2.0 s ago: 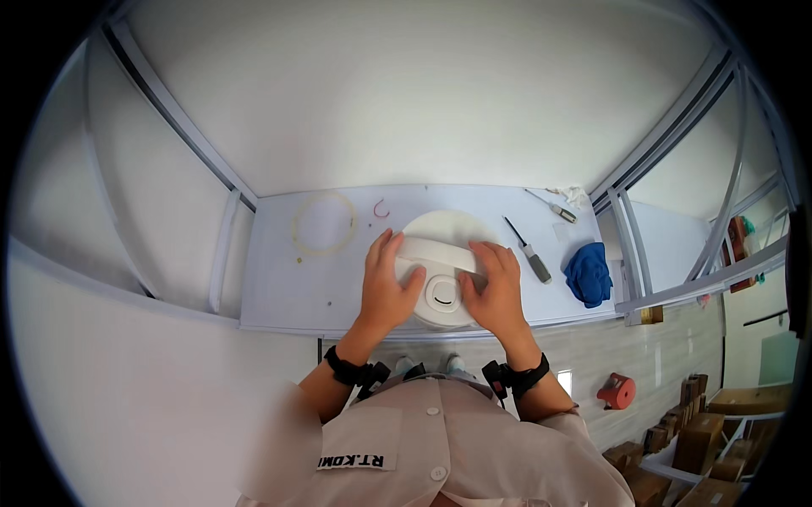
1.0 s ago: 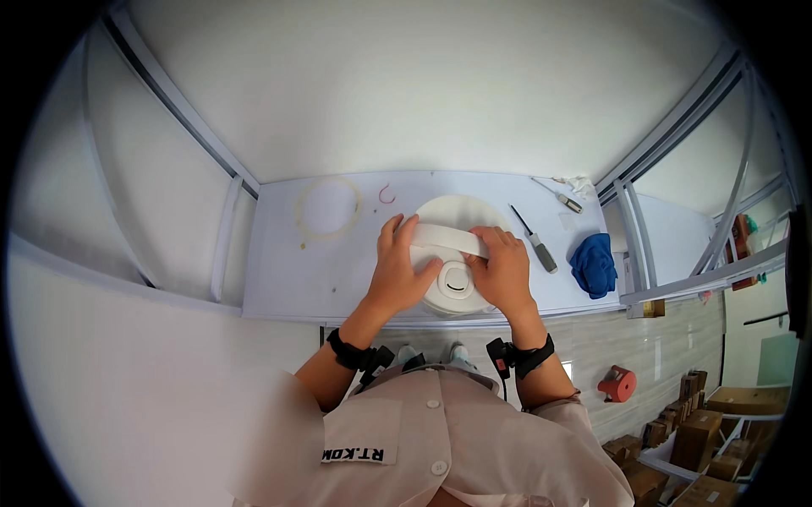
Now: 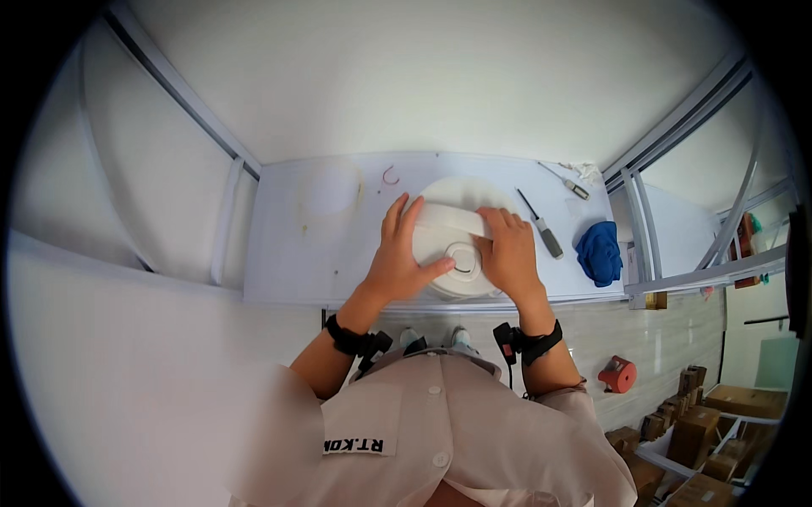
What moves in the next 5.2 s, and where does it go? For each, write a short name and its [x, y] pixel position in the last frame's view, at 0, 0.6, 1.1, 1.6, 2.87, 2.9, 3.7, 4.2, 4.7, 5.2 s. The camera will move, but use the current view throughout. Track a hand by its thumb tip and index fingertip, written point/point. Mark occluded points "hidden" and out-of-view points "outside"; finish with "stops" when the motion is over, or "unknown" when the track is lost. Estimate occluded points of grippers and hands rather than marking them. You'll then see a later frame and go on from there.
white rice cooker lid with handle: [458, 237] [459, 237] [460, 234] [458, 233] [496, 218] [506, 219] [529, 225] [522, 222] [513, 226] [523, 244]
white rice cooker body with metal top plate: hidden hidden hidden hidden [445, 238] [451, 239] [434, 230] [409, 225] stops
left hand: [448, 263]/[417, 201] [451, 243]/[423, 196] [447, 241]/[422, 195] [441, 243]/[410, 192] [426, 240]/[413, 204] [426, 241]/[413, 204] [382, 232]/[389, 216] [360, 229]/[362, 217] [378, 227]/[380, 219] [481, 251]/[485, 229]
right hand: [479, 239]/[479, 215] [479, 234]/[481, 211] [480, 232]/[481, 209] [481, 233]/[479, 210] [519, 220]/[529, 197] [525, 220]/[534, 197] [529, 238]/[529, 223] [532, 236]/[526, 220] [521, 239]/[515, 226] [515, 272]/[522, 242]

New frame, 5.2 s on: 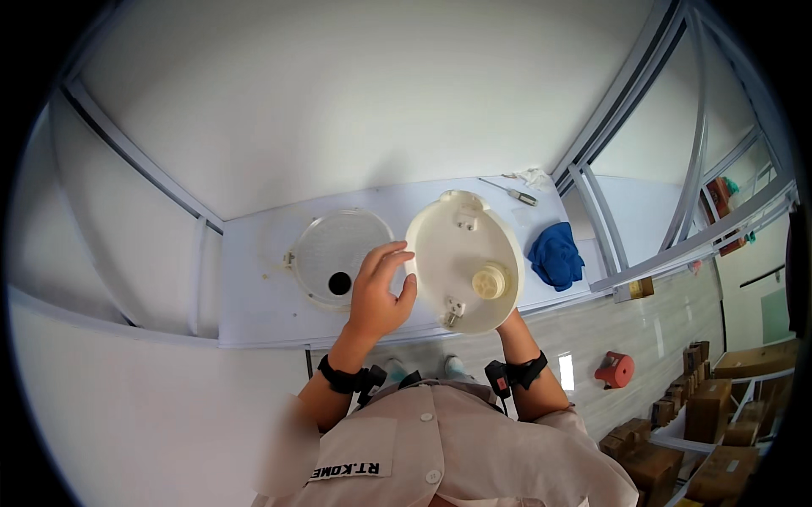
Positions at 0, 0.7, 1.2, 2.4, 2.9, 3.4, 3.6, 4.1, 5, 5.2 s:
white rice cooker lid with handle: [464, 262] [468, 247] [439, 265] [431, 280] [445, 283] [447, 281] [441, 277] [440, 276] stops
small round cream steam valve cap: [490, 281] [490, 281] [490, 281] [490, 281] [472, 289] [467, 291] [465, 289] [470, 283] [479, 271] [482, 269]
left hand: [409, 277]/[408, 256] [428, 269]/[423, 256] [400, 288]/[391, 273] [398, 304]/[382, 290] [413, 301]/[397, 287] [431, 303]/[415, 281] [471, 314]/[463, 283] [463, 311]/[456, 267] stops
right hand: [460, 291]/[464, 260] [474, 278]/[470, 250] [491, 280]/[483, 270] [483, 295]/[482, 271] [469, 303]/[472, 275] [461, 303]/[468, 282] [457, 303]/[464, 283] [459, 292]/[462, 273] [480, 280]/[476, 260] [482, 279]/[478, 259]

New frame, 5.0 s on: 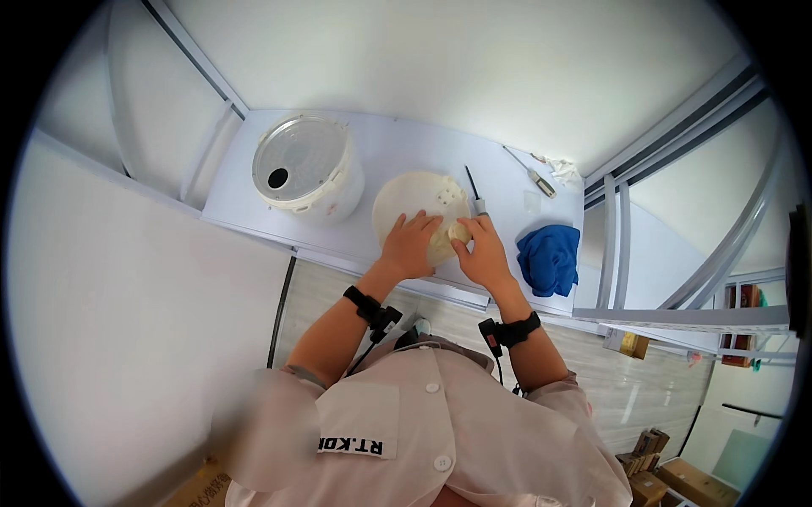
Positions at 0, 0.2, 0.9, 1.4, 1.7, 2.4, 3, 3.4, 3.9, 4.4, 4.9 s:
small round cream steam valve cap: [457, 232] [462, 232] [475, 245] [471, 242] [472, 236] stops
large gray-handled screwdriver with black shaft: [481, 208] [481, 208] [481, 208] [481, 208] [481, 208] [481, 208] [481, 208] [481, 208] [524, 212] [523, 205] [637, 204]
left hand: [429, 271]/[439, 218] [429, 271]/[439, 221] [407, 262]/[426, 224] [407, 265]/[426, 226] [407, 265]/[426, 226] [407, 266]/[425, 227] [433, 267]/[424, 231] [425, 245]/[415, 239] [413, 242]/[428, 228] [412, 244]/[432, 228] [433, 247]/[433, 234]
right hand: [456, 242]/[459, 220] [458, 242]/[461, 220] [467, 253]/[477, 231] [472, 252]/[478, 237] [471, 247]/[474, 231] [428, 249]/[434, 225] [478, 233]/[485, 218] [477, 246]/[489, 221] [498, 232]/[508, 207] [499, 226]/[507, 211] [510, 223]/[523, 207]

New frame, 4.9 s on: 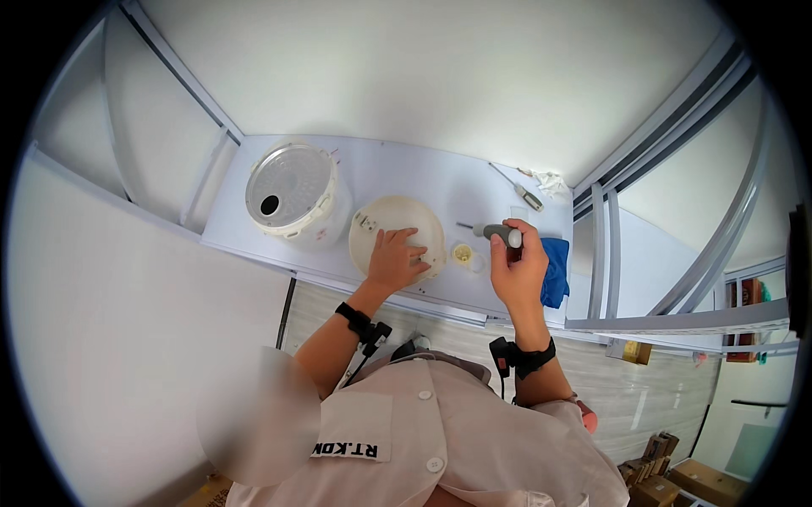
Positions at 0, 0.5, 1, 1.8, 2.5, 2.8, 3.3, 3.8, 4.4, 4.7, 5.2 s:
large gray-handled screwdriver with black shaft: [496, 232] [453, 239] [433, 237] [418, 243] [426, 254] [406, 257] [413, 262] [421, 256] [433, 257] stops
right hand: [494, 239]/[506, 224] [463, 257]/[475, 241] [455, 258]/[467, 244] [447, 256]/[458, 237] [435, 252]/[454, 254] [424, 263]/[427, 254] [417, 260]/[433, 242] [426, 261]/[435, 236] [462, 273]/[463, 249] [438, 245]/[449, 230] [451, 253]/[458, 234]

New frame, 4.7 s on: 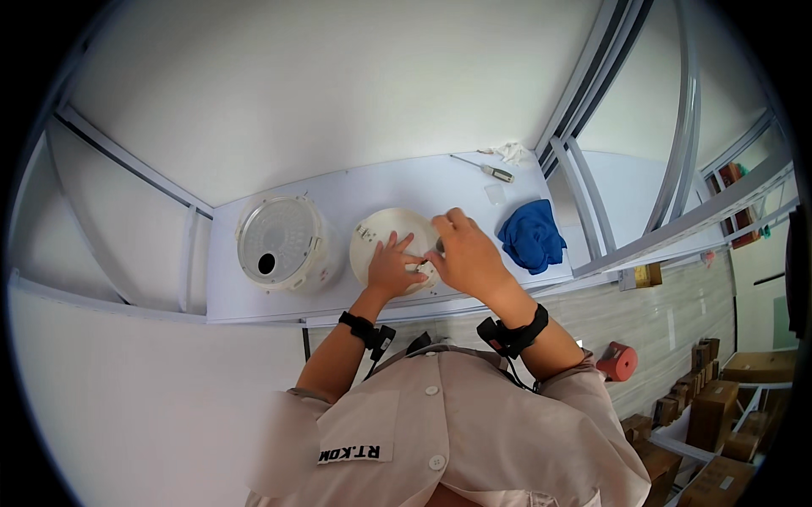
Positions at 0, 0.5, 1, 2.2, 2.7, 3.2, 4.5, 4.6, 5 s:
large gray-handled screwdriver with black shaft: [439, 247] [445, 247] [440, 244] [457, 224] [523, 229] [525, 229] [456, 253] [455, 254] [447, 254]
right hand: [434, 245]/[438, 228] [447, 248]/[448, 229] [441, 250]/[443, 230] [453, 230]/[465, 195] [527, 232]/[549, 205] [527, 233]/[547, 208] [449, 260]/[460, 236] [449, 260]/[460, 236] [438, 263]/[454, 240]

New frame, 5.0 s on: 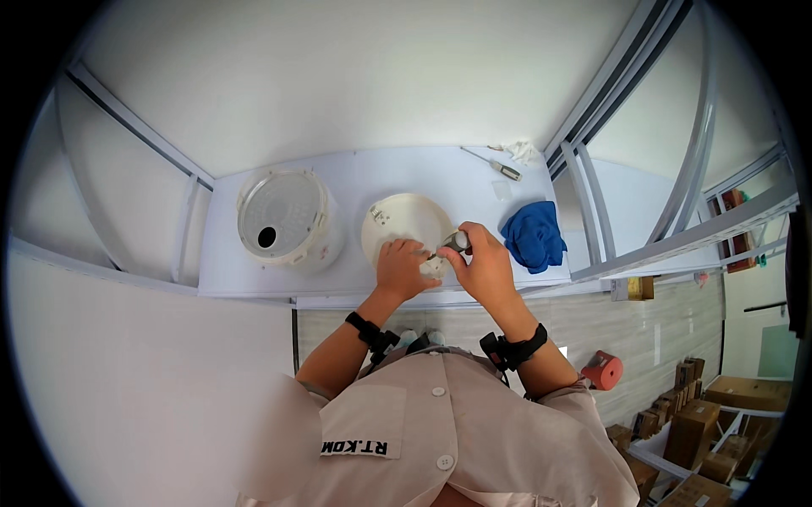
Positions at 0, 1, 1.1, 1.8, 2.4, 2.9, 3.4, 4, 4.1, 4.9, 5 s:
large gray-handled screwdriver with black shaft: [452, 243] [456, 248] [451, 252] [445, 252] [446, 244] [440, 250] [439, 253] [450, 248] [453, 254] [445, 257] [444, 258]
left hand: [434, 283]/[427, 258] [410, 283]/[427, 255] [409, 283]/[427, 254] [414, 281]/[423, 257] [417, 281]/[428, 257] stops
right hand: [442, 251]/[460, 230] [452, 254]/[460, 241] [457, 252]/[462, 240] [446, 229]/[442, 217] [451, 252]/[447, 233] [437, 244]/[432, 228] [433, 260]/[429, 235] [453, 251]/[456, 231] [461, 255]/[465, 234] [441, 262]/[440, 253] [436, 261]/[440, 251]

